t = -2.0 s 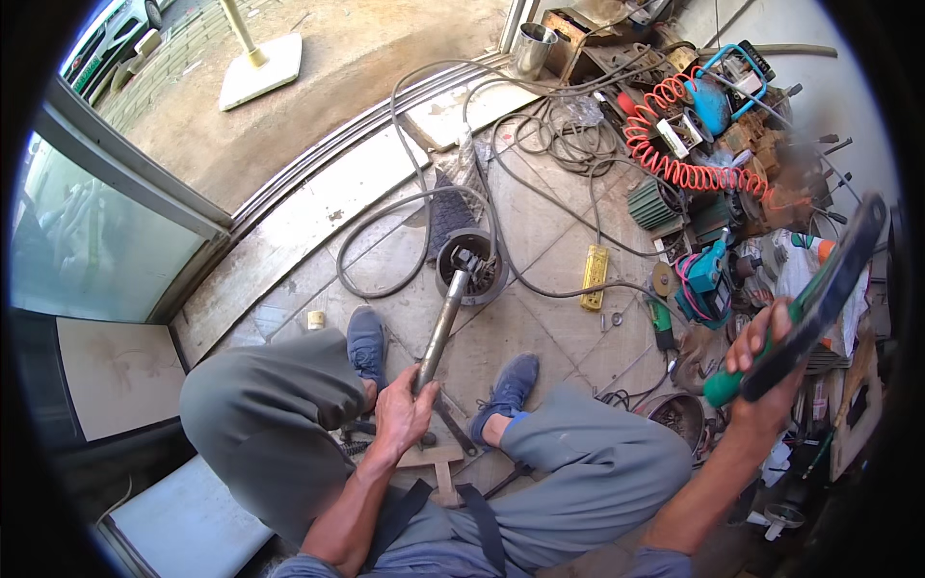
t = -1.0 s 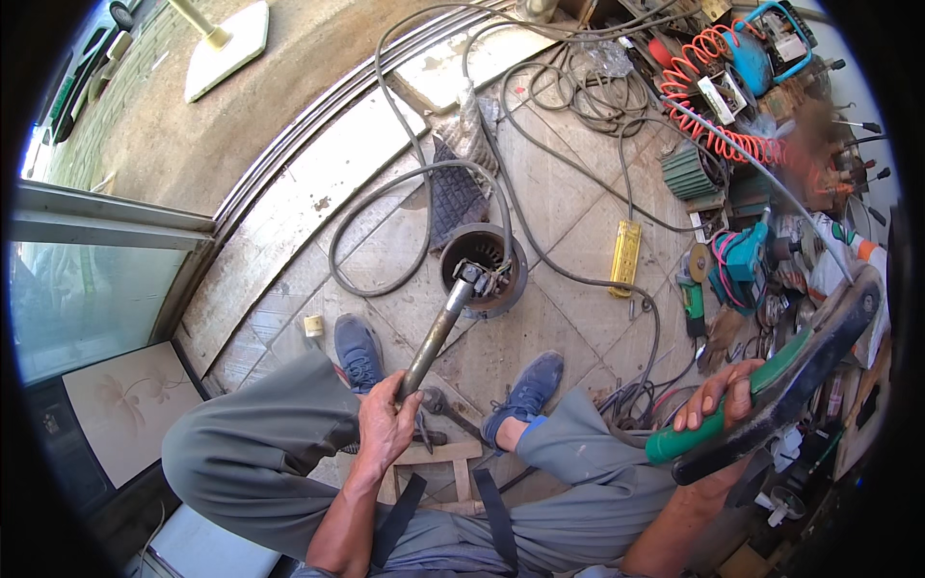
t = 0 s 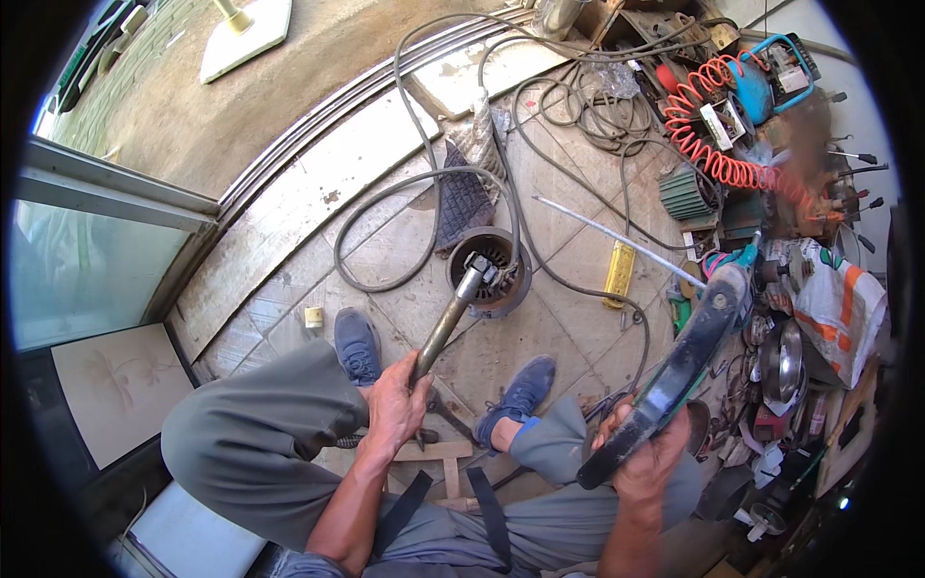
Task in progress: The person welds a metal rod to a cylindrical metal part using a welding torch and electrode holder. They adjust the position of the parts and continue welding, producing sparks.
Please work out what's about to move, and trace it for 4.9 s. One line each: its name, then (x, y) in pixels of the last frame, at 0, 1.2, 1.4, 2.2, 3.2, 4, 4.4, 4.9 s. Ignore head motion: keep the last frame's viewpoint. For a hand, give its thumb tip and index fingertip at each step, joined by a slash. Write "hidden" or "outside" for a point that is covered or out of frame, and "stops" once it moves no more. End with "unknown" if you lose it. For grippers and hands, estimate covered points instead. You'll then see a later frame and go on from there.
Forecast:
metal rod with cream plastic end cap: (441, 335) (439, 307) (441, 305) (443, 302) (440, 297) stops
green and black electrode holder with electrode: (676, 379) (639, 364) (627, 359) (606, 364) stops
left hand: (427, 377)/(419, 355) (435, 328)/(428, 310) (435, 327)/(429, 308) (437, 323)/(429, 303) (436, 314)/(429, 296) stops
right hand: (622, 412)/(639, 394) (607, 384)/(615, 368) (597, 386)/(608, 374) (578, 399)/(599, 384) (576, 402)/(595, 390) stops

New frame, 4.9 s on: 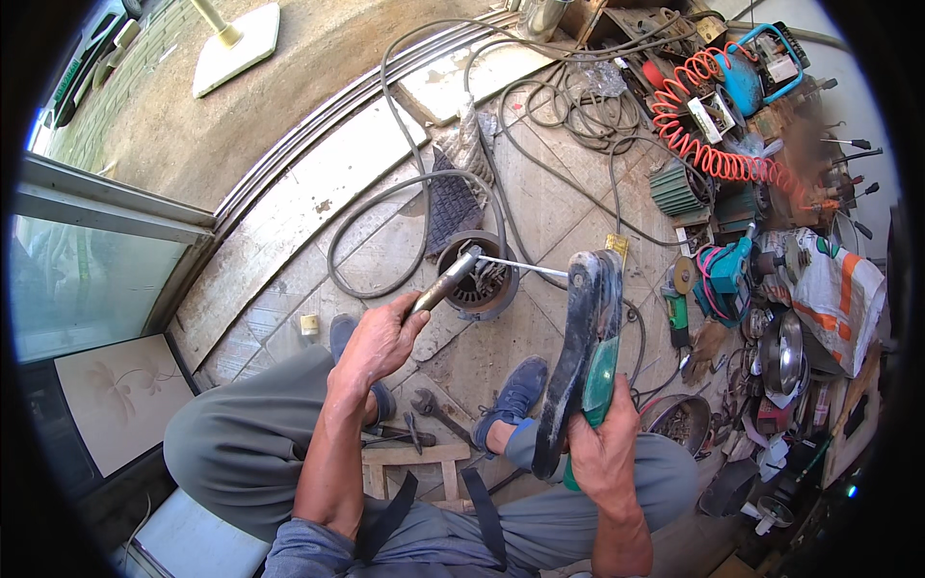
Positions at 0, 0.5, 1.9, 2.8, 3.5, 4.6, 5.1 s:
metal rod with cream plastic end cap: (429, 298) (430, 296) (431, 296) (412, 295) (416, 302) (416, 317) (416, 319)
green and black electrode holder with electrode: (587, 361) (586, 361) (591, 364) (599, 291) (565, 282) stops
left hand: (425, 316)/(418, 298) (426, 313)/(418, 294) (425, 313)/(418, 295) (418, 306)/(401, 314) (419, 318)/(402, 320) (418, 333)/(403, 335) (419, 334)/(408, 336)
right hand: (563, 404)/(584, 392) (564, 405)/(584, 390) (564, 399)/(588, 385) (606, 321)/(617, 304) (507, 301)/(532, 251) (463, 299)/(475, 254) (462, 301)/(475, 255)

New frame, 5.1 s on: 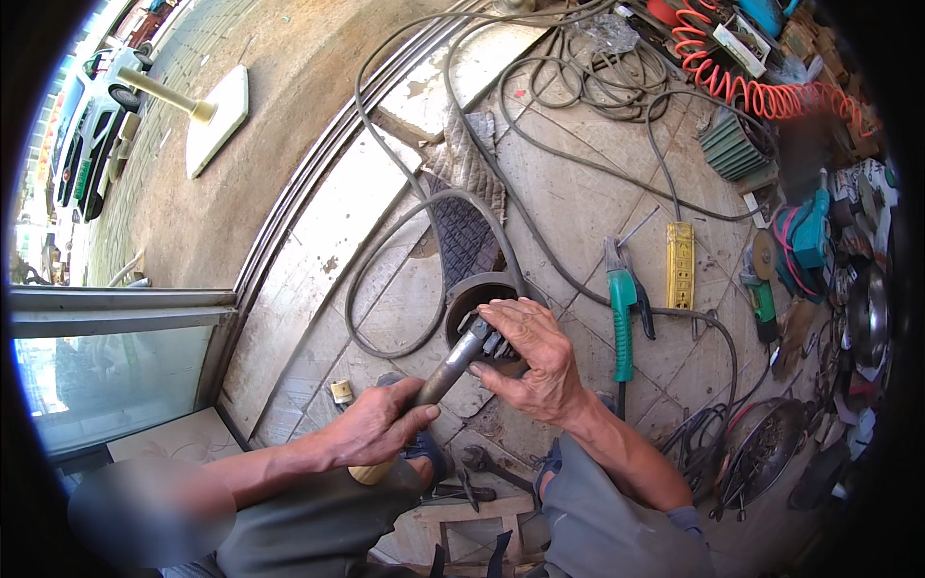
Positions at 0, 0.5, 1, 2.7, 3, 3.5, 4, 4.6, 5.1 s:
metal rod with cream plastic end cap: (431, 392) (437, 393) (447, 394) (449, 394) (452, 393) (463, 409) (465, 410) (478, 423) (494, 427)
left hand: (434, 412)/(426, 410) (440, 414)/(427, 413) (452, 415)/(437, 416) (453, 409)/(446, 403) (455, 409)/(447, 404) (470, 421)/(456, 420) (470, 428)/(454, 423) (487, 438)/(481, 435) (504, 440)/(502, 442)
right hand: (479, 368)/(482, 310) (492, 369)/(489, 313) (537, 358)/(500, 311) (501, 364)/(493, 323) (504, 365)/(496, 318) (510, 368)/(492, 325) (512, 371)/(497, 333) (525, 371)/(488, 331) (517, 372)/(480, 345)

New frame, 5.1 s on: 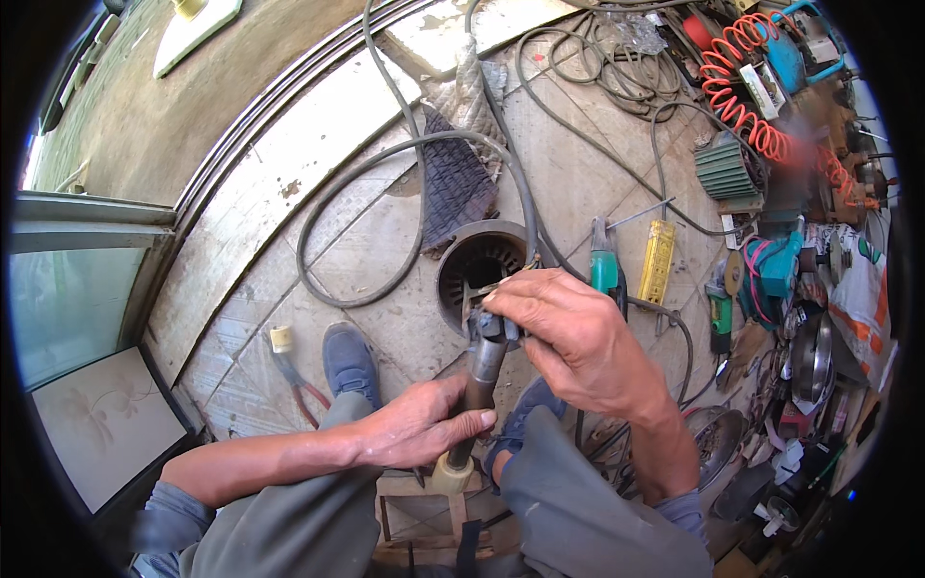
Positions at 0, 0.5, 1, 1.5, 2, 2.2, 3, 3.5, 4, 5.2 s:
metal rod with cream plastic end cap: (477, 399) (496, 389) (523, 375) (584, 330) (565, 314) (555, 332) (541, 331) (536, 307) (516, 310) (529, 287)
metal ground clamp with thick cable: (494, 318) (493, 305) (496, 280) (505, 290) (530, 251) (521, 276) (521, 269) (511, 266) (504, 267) (486, 257)
left hand: (491, 415)/(482, 416) (515, 399)/(504, 391) (541, 389)/(540, 375) (477, 238)/(515, 217) (479, 240)/(486, 217) (467, 257)/(472, 237) (457, 257)/(447, 243) (456, 256)/(450, 238) (360, 184)/(357, 178) (338, 313)/(339, 290)
right hand: (530, 338)/(499, 302) (540, 314)/(496, 261) (508, 411)/(523, 350) (519, 364)/(572, 303) (523, 337)/(560, 269) (541, 347)/(549, 273) (561, 337)/(538, 273) (555, 329)/(528, 262) (537, 330)/(512, 265) (545, 311)/(507, 251)

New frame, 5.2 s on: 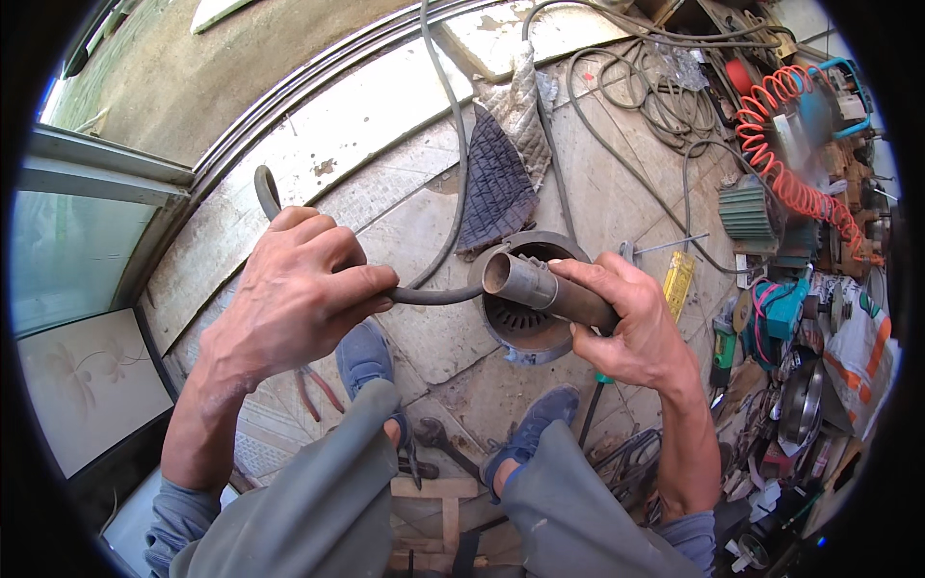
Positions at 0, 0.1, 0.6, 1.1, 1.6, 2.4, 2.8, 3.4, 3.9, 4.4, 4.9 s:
metal rod with cream plastic end cap: (575, 302) (571, 302) (561, 314) (557, 296) (627, 317) (660, 279) (653, 257) (615, 254) (612, 252) (608, 254) (591, 263)
metal ground clamp with thick cable: (535, 267) (534, 267) (539, 279) (542, 275) (548, 293) (549, 314) (540, 309) (531, 297) (531, 298) (532, 298) (513, 298)
left hand: (376, 307)/(383, 282) (378, 302)/(381, 279) (402, 331)/(424, 316) (420, 320)/(439, 304) (448, 336)/(474, 301) (532, 330)/(568, 270) (523, 316)/(546, 284) (496, 331)/(513, 269) (493, 330)/(513, 268) (488, 331)/(514, 269) (470, 332)/(473, 304)
right hand: (586, 327)/(560, 265) (583, 326)/(559, 263) (569, 330)/(550, 267) (553, 320)/(557, 259) (620, 334)/(630, 316) (672, 276)/(672, 263) (658, 251)/(658, 240) (623, 247)/(618, 236) (621, 245)/(616, 234) (616, 247)/(613, 241) (598, 260)/(596, 252)

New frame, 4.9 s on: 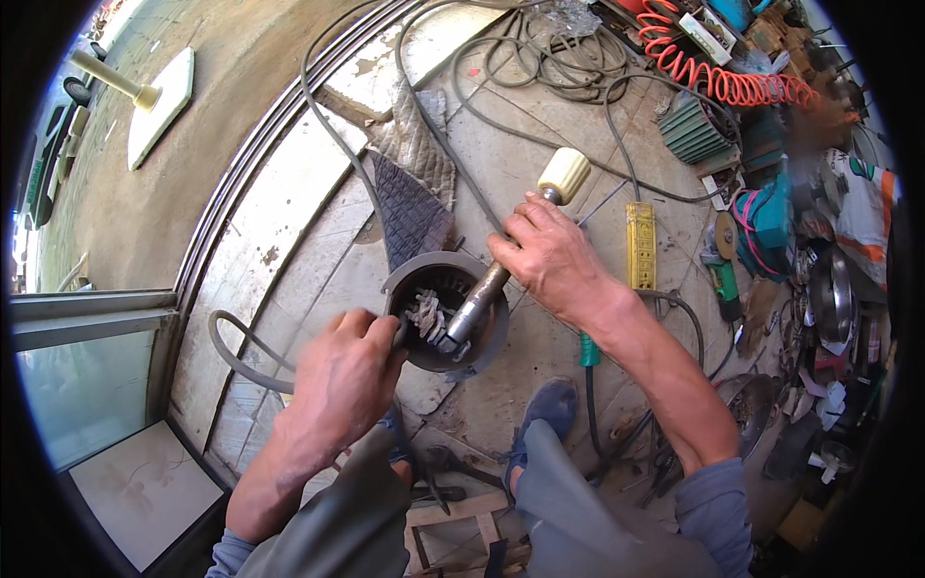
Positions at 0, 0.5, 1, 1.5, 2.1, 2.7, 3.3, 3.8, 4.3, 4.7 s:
metal rod with cream plastic end cap: (509, 260) (516, 263) (501, 311) (457, 369) (446, 384) (445, 396) (450, 392) (446, 393) (453, 393) (455, 391)
green and black electrode holder with electrode: (590, 345) (590, 345) (590, 345) (590, 345) (590, 345) (590, 345) (590, 345) (590, 345) (590, 345) (587, 285)
metal ground clamp with thick cable: (434, 322) (436, 322) (410, 335) (390, 315) (416, 297) stops
left hand: (401, 365)/(397, 340) (425, 345)/(420, 370) (378, 338)/(373, 351) (362, 289)/(360, 281) (379, 293)/(411, 252) (457, 464)/(471, 460) (466, 444)/(479, 445) stops
right hand: (515, 254)/(509, 248) (519, 255)/(512, 245) (509, 304)/(494, 285) (477, 388)/(476, 355) (431, 401)/(456, 390) (413, 403)/(431, 406) (422, 384)/(447, 397) (426, 385)/(454, 400) (453, 374)/(464, 391) (584, 314)/(606, 302)

